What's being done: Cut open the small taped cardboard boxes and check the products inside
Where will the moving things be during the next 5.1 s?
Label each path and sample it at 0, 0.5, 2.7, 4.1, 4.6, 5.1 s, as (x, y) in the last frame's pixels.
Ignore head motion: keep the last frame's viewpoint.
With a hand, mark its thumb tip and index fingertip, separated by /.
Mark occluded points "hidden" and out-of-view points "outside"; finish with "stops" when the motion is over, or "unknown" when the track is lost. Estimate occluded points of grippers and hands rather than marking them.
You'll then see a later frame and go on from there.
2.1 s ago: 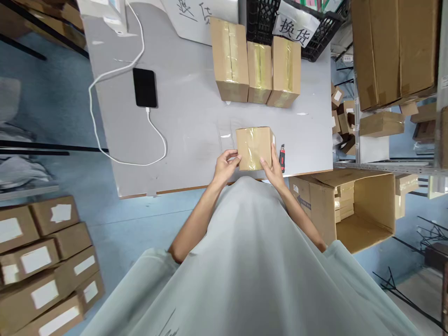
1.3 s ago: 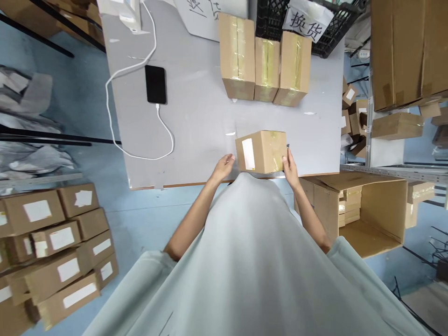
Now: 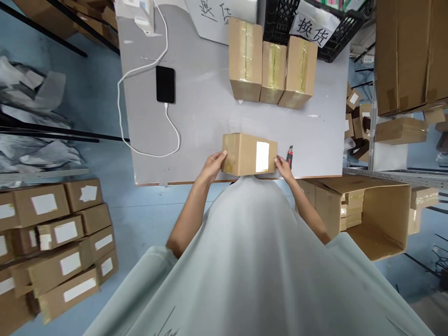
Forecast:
small taped cardboard box with white label: (249, 155) (257, 153) (244, 155) (239, 162) stops
wide taped cardboard box with side label: (246, 59) (246, 59) (246, 59) (246, 59) (258, 58) (288, 66)
short taped cardboard box: (273, 72) (273, 72) (273, 72) (273, 72) (282, 70) (313, 76)
narrow taped cardboard box: (300, 71) (300, 71) (300, 71) (300, 71) (310, 71) (337, 79)
left hand: (228, 150)/(230, 156) (245, 155)/(242, 150) (214, 141)/(220, 144) (216, 103)/(213, 106) (245, 73)/(235, 74) (279, 84)/(269, 80)
right hand: (274, 154)/(274, 153) (262, 157)/(274, 139) (269, 146)/(266, 143) (284, 119)/(296, 117) (300, 94)/(302, 98) (324, 102)/(326, 106)

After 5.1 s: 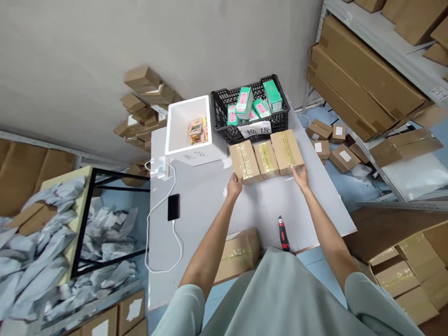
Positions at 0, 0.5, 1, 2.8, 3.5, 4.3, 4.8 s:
small taped cardboard box with white label: (238, 254) (242, 252) (243, 241) (236, 248) (241, 243) (242, 245) (233, 248)
red and black utility knife: (283, 234) (283, 232) (259, 249) (188, 289) (252, 257) (256, 260) (256, 276)
left hand: (245, 174)/(240, 172) (225, 250)/(213, 239) (218, 263)/(210, 249) (212, 270)/(209, 252) (215, 268)/(215, 249) (222, 254)/(219, 249) (209, 255)/(206, 253)
right hand: (291, 166)/(299, 164) (282, 231)/(286, 226) (260, 234)/(268, 230) (202, 271)/(218, 268) (255, 253)/(272, 249) (256, 255)/(265, 250) (254, 260)/(268, 264)

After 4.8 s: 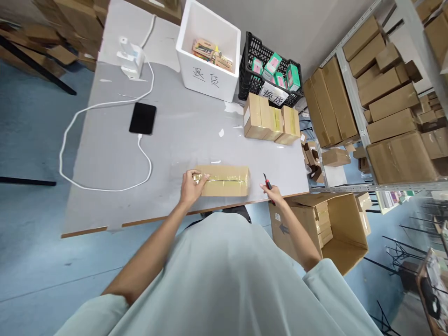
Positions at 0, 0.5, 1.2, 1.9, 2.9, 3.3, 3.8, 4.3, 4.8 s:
small taped cardboard box with white label: (222, 181) (230, 178) (234, 177) (235, 177) (235, 180) (234, 179) (233, 173) stops
red and black utility knife: (268, 185) (260, 178) (237, 191) (222, 188) (223, 198) (244, 190) (257, 178) (253, 173) (256, 177)
left hand: (206, 175)/(199, 173) (211, 179)/(206, 176) (219, 173)/(215, 170) (218, 172)/(214, 169) (214, 172)/(215, 170) (217, 172)/(220, 163) (248, 176)/(251, 171) stops
right hand: (258, 183)/(263, 191) (251, 177)/(253, 182) (235, 197)/(235, 193) (224, 194)/(225, 183) (231, 206)/(227, 200) (245, 198)/(246, 188) (257, 182)/(258, 174) (255, 180)/(255, 171) (257, 182)/(257, 174)

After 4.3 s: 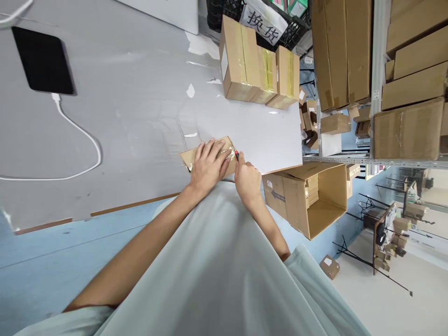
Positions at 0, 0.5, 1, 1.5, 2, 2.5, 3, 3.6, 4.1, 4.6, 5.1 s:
small taped cardboard box with white label: (210, 157) (211, 158) (210, 158) (213, 157) (210, 161) (183, 174) (201, 164) (201, 160) stops
red and black utility knife: (237, 155) (241, 161) (238, 157) (241, 159) (249, 177) (230, 164) (238, 163) (186, 167) (186, 166) (183, 163) (213, 161)
left hand: (229, 159)/(233, 151) (229, 159)/(233, 153) (229, 159)/(234, 152) (232, 159)/(237, 153) (225, 164)/(229, 155) (165, 186)/(167, 169) (178, 178)/(170, 157) stops
right hand: (240, 164)/(240, 151) (242, 169)/(243, 156) (241, 166)/(241, 152) (245, 170)/(245, 159) (249, 180)/(249, 171) (227, 162)/(225, 167) (238, 166)/(238, 163) (183, 171)/(189, 167) (180, 171)/(188, 166) (184, 168)/(185, 166) (201, 166)/(199, 169)

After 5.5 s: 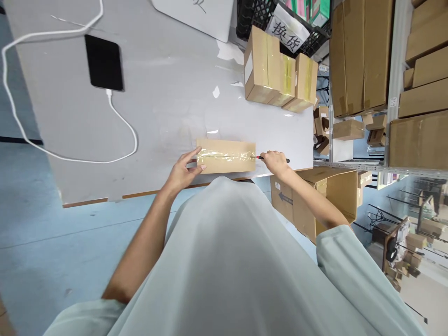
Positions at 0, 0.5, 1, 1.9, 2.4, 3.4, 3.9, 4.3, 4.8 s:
red and black utility knife: (270, 159) (270, 155) (276, 156) (256, 166) (223, 177) (251, 167) (263, 163) (258, 154) (253, 150)
left hand: (207, 164)/(201, 147) (211, 162)/(204, 148) (207, 162)/(201, 146) (212, 161)/(208, 149) (211, 153)/(209, 150) (206, 153)/(206, 149) (249, 161)/(256, 152) stops
right hand: (264, 158)/(263, 159) (264, 156)/(263, 157) (274, 158)/(272, 154) (255, 165)/(254, 158) (223, 175)/(222, 164) unknown

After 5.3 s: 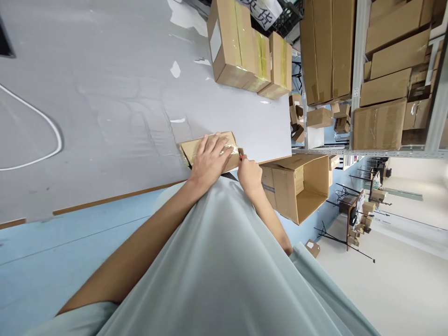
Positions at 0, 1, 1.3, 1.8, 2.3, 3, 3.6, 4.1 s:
small taped cardboard box with white label: (210, 152) (178, 163) (207, 147) (221, 140) (222, 139) (222, 137) (223, 145) (219, 133)
red and black utility knife: (243, 157) (223, 152) (244, 139) (254, 141) (261, 133) (264, 136) stops
left hand: (231, 154)/(237, 150) (143, 181)/(133, 167) (177, 160)/(169, 154) (194, 151)/(184, 143) unknown
right hand: (242, 160)/(242, 159) (212, 148)/(216, 154) (238, 140)/(236, 145) (249, 140)/(246, 142) (257, 134)/(252, 135) (233, 127)/(228, 117) (230, 135)/(222, 122) (230, 106)/(223, 105)

